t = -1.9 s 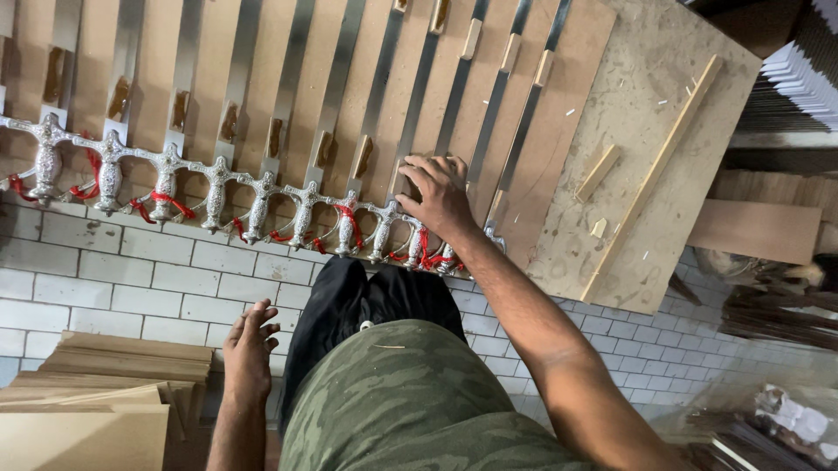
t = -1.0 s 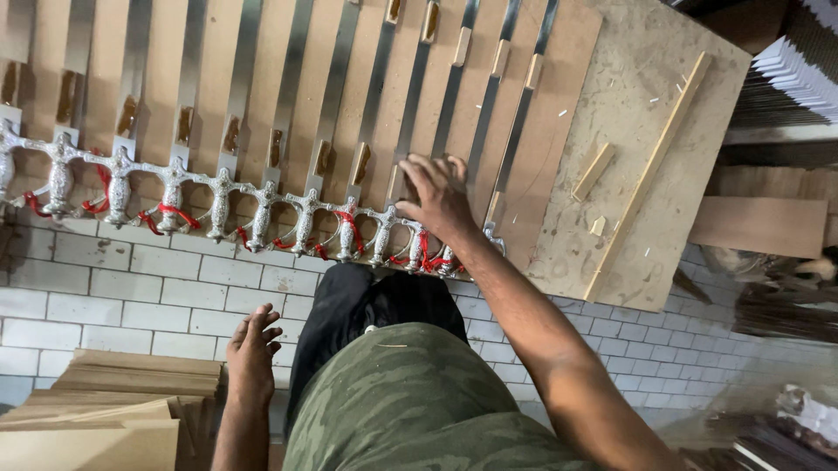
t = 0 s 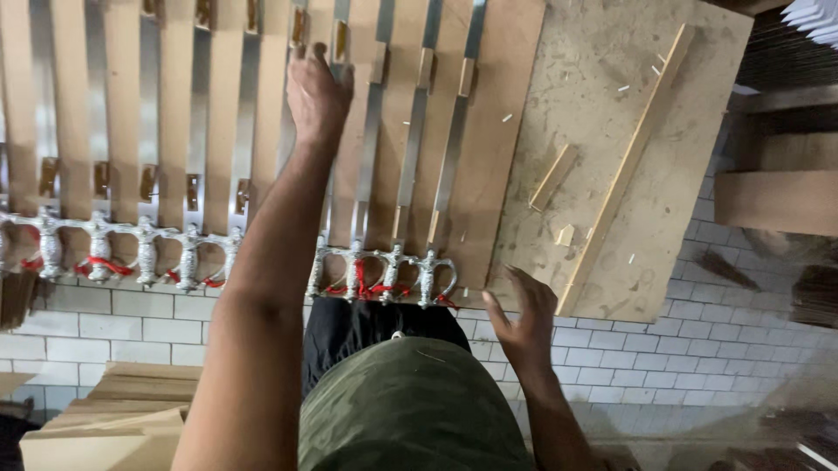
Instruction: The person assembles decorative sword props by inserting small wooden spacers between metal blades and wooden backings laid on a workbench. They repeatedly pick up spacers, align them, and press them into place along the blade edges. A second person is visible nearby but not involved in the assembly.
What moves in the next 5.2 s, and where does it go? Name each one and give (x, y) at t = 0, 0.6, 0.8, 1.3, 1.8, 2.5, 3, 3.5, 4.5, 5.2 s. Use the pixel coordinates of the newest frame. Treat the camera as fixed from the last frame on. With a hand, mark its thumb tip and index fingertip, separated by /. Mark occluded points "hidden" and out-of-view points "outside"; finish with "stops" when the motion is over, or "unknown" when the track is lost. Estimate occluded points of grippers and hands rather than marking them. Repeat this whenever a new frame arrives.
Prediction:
small wooden spacer: (340, 42) (390, 127) (406, 208) (343, 117) (344, 61) stops
small wooden spacer: (280, 198) (280, 198) (280, 198) (280, 198) (280, 198) (280, 198) (280, 198) (283, 200) (278, 251) (279, 203)
left hand: (354, 56)/(323, 33) (376, 138)/(390, 147) (379, 212)/(395, 219) (254, 224)/(281, 215) (155, 291)/(183, 285) (165, 288)/(192, 282) (221, 261)/(213, 246) (288, 211)/(272, 210) (265, 263)/(280, 265) (240, 282)/(240, 273)
right hand: (487, 295)/(508, 269) (479, 254)/(509, 223) (401, 233)/(421, 196) (315, 133)/(319, 101) (316, 71)/(311, 28) (315, 69)/(309, 29) (308, 70)/(309, 0) (337, 251)/(346, 213) (273, 282)/(278, 238) (280, 234)/(275, 195)

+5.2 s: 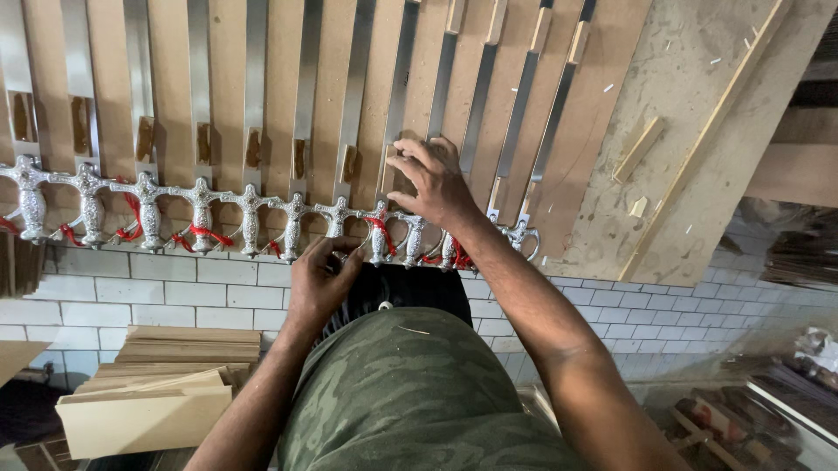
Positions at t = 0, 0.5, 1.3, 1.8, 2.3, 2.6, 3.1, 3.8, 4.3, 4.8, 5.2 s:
left hand: (362, 253)/(356, 244) (356, 247)/(352, 237) (373, 223)/(371, 200) (376, 225)/(374, 202) (377, 229)/(373, 201) (376, 228)/(372, 203) (379, 228)/(375, 202) (377, 228)/(378, 202) (376, 229)/(373, 201) (354, 237)/(342, 224) (322, 278)/(324, 291)
right hand: (387, 203)/(388, 162) (384, 203)/(384, 163) (401, 234)/(415, 202) (384, 231)/(391, 199) (380, 229)/(390, 198) (383, 231)/(391, 198) (378, 233)/(390, 198) (395, 211)/(390, 172) (378, 213)/(389, 171) (462, 211)/(484, 171) (465, 140)/(510, 75)

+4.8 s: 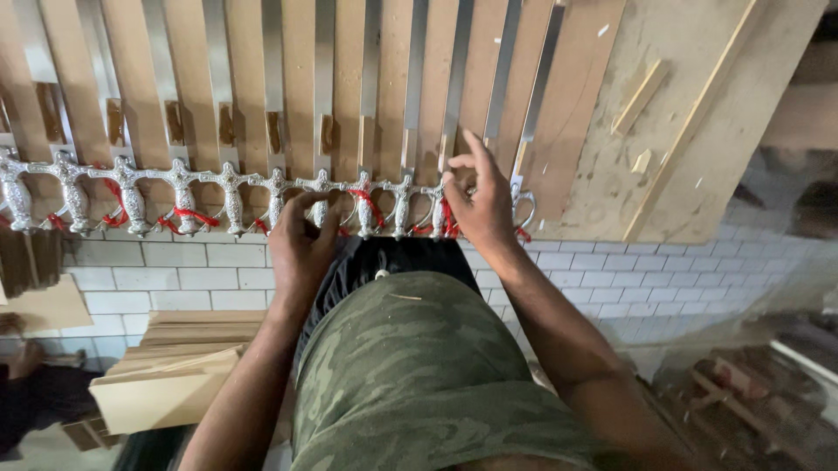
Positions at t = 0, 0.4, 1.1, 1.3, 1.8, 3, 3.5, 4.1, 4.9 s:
small wooden spacer: hidden outside outside (347, 69) (361, 180) outside outside outside outside
left hand: (337, 209)/(324, 197) (308, 253)/(313, 266) (342, 254)/(339, 257) (371, 196)/(335, 185) (382, 179)/(364, 187) (313, 299)/(324, 284) (321, 335)/(328, 330) (335, 331)/(339, 328) (331, 218)/(316, 218)
right hand: (449, 176)/(468, 130) (446, 98)/(487, 19) outside (361, 90)/outside (368, 220)/(339, 139) outside outside outside outside

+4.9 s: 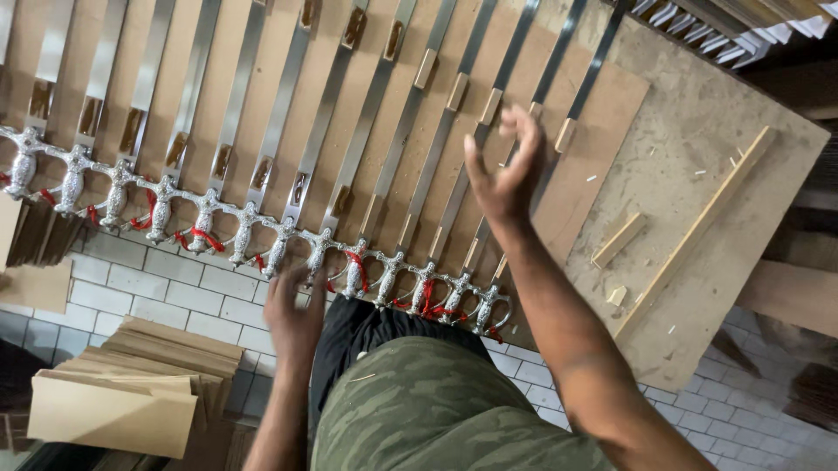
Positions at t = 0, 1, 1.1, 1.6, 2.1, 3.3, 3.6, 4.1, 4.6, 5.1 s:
small wooden spacer: (340, 201) (336, 235) (373, 248) (341, 206) (330, 215) stops
small wooden spacer: (393, 41) (393, 41) (393, 41) (393, 41) (393, 41) (393, 41) (393, 41) (393, 41) (402, 59) (311, 125)
left hand: (320, 277)/(308, 273) (355, 238)/(354, 239) (353, 264)/(365, 264) (316, 249)/(297, 244) (328, 234)/(301, 223) (329, 226)/(311, 220) (316, 219)/(295, 212) (403, 51)/(379, 29) (402, 50)/(394, 48) (296, 122)/(309, 120)
right hand: (468, 136)/(515, 105) (410, 249)/(416, 220) (383, 263)/(377, 244) (343, 212)/(335, 204) (327, 203)/(310, 202) (353, 162)/(350, 118) (574, 157)/(532, 148) (519, 290)/(514, 278) (389, 236)/(400, 227) (299, 134)/(307, 122)

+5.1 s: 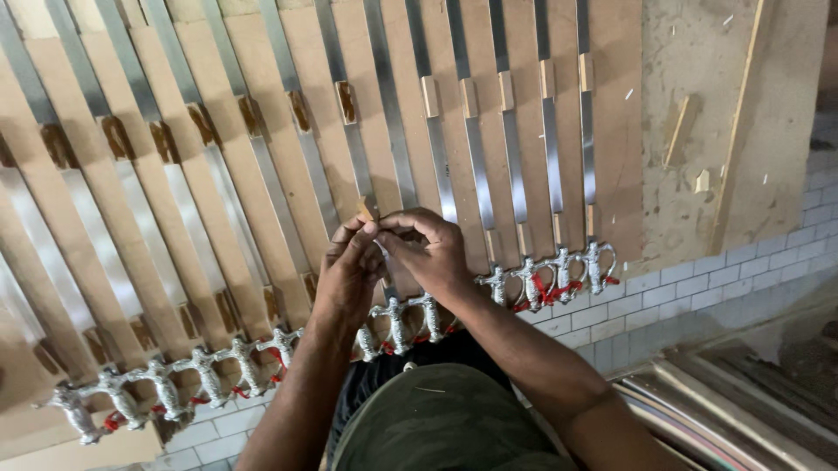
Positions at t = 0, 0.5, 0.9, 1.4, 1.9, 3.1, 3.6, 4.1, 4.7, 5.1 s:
small wooden spacer: (368, 215) (392, 102) (390, 99) (390, 97) (388, 99) (389, 114) stops
small wooden spacer: (381, 271) (381, 271) (381, 271) (381, 271) (381, 271) (436, 319) (413, 310) (383, 277) stops
left hand: (367, 227)/(371, 215) (304, 296)/(316, 280) (293, 318)/(309, 304) (297, 316)/(313, 305) (329, 312)/(329, 299) (439, 324)/(431, 311) (363, 351)/(357, 325) (289, 357)/(289, 340) stops
right hand: (382, 239)/(383, 225) (381, 108)/(390, 100) (380, 106)/(389, 96) (378, 105)/(383, 104) (370, 109)/(377, 106) (474, 349)/(475, 332) (410, 335)/(417, 325) (381, 299)/(389, 291) stops

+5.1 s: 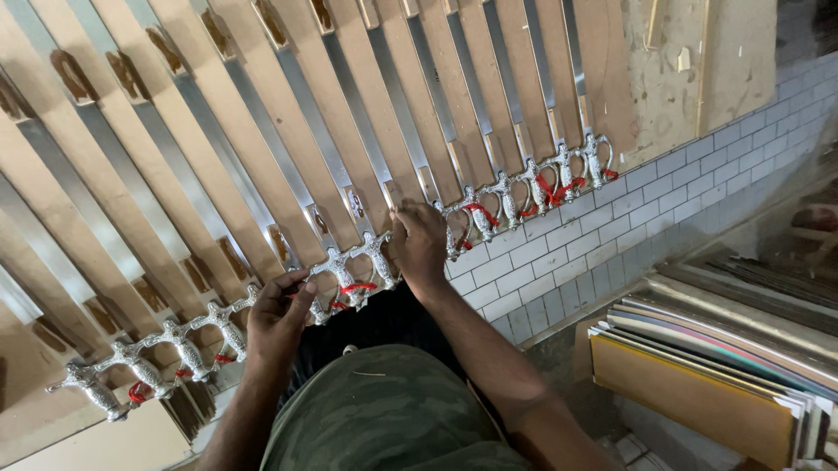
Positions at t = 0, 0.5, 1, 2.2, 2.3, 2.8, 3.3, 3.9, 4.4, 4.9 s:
small wooden spacer: (316, 220) (316, 220) (316, 220) (316, 220) (316, 220) (316, 220) (316, 220) (317, 225) (335, 258) (356, 296)
left hand: (312, 288)/(308, 278) (352, 243)/(336, 204) (356, 225)/(351, 177) (316, 303)/(280, 268) (317, 304)/(283, 269) (320, 300)/(290, 266) (329, 250)/(302, 209) (324, 239)/(308, 193) (365, 302)/(338, 258) (366, 327)/(338, 285)
right hand: (394, 216)/(395, 212) (392, 220)/(405, 206) (439, 258)/(453, 243) (354, 228)/(362, 223) (353, 230)/(361, 223) (353, 230)/(358, 224) (351, 228)/(353, 221) (353, 227)/(357, 222) (409, 285)/(404, 283) (381, 311)/(375, 304)

